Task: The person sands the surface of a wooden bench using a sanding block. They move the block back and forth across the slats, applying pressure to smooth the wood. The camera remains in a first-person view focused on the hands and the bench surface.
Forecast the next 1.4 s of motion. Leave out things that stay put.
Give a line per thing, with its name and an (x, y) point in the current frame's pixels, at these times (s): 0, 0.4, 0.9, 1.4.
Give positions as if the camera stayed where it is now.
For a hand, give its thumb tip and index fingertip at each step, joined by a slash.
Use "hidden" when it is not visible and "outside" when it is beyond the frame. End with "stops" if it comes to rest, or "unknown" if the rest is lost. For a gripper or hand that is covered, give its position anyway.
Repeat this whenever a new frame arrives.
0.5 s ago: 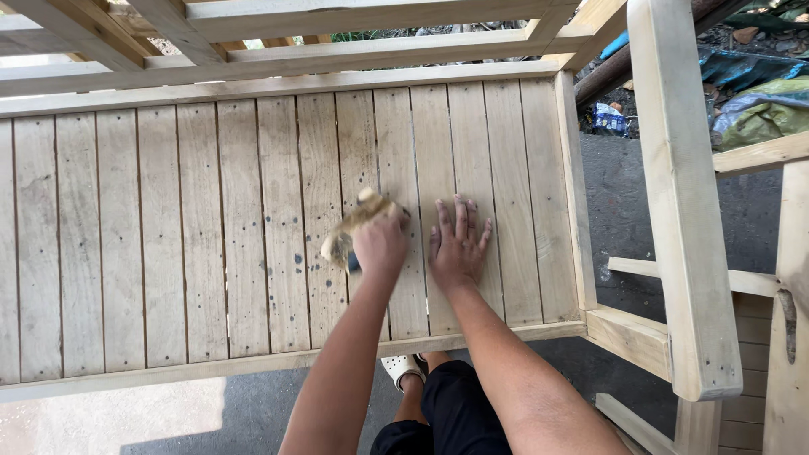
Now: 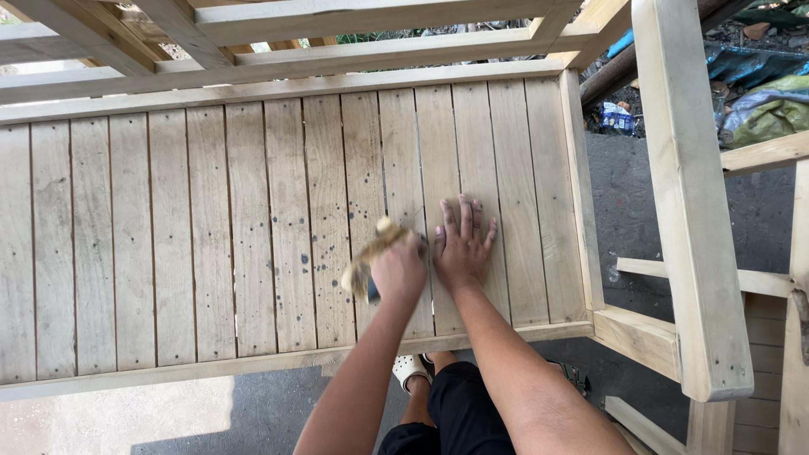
tan sandpaper with sanding block: (377, 257) (368, 181) (369, 173) (383, 258)
left hand: (415, 244)/(417, 250) (416, 161)/(409, 170) (396, 217)/(387, 185) (404, 287)/(407, 261)

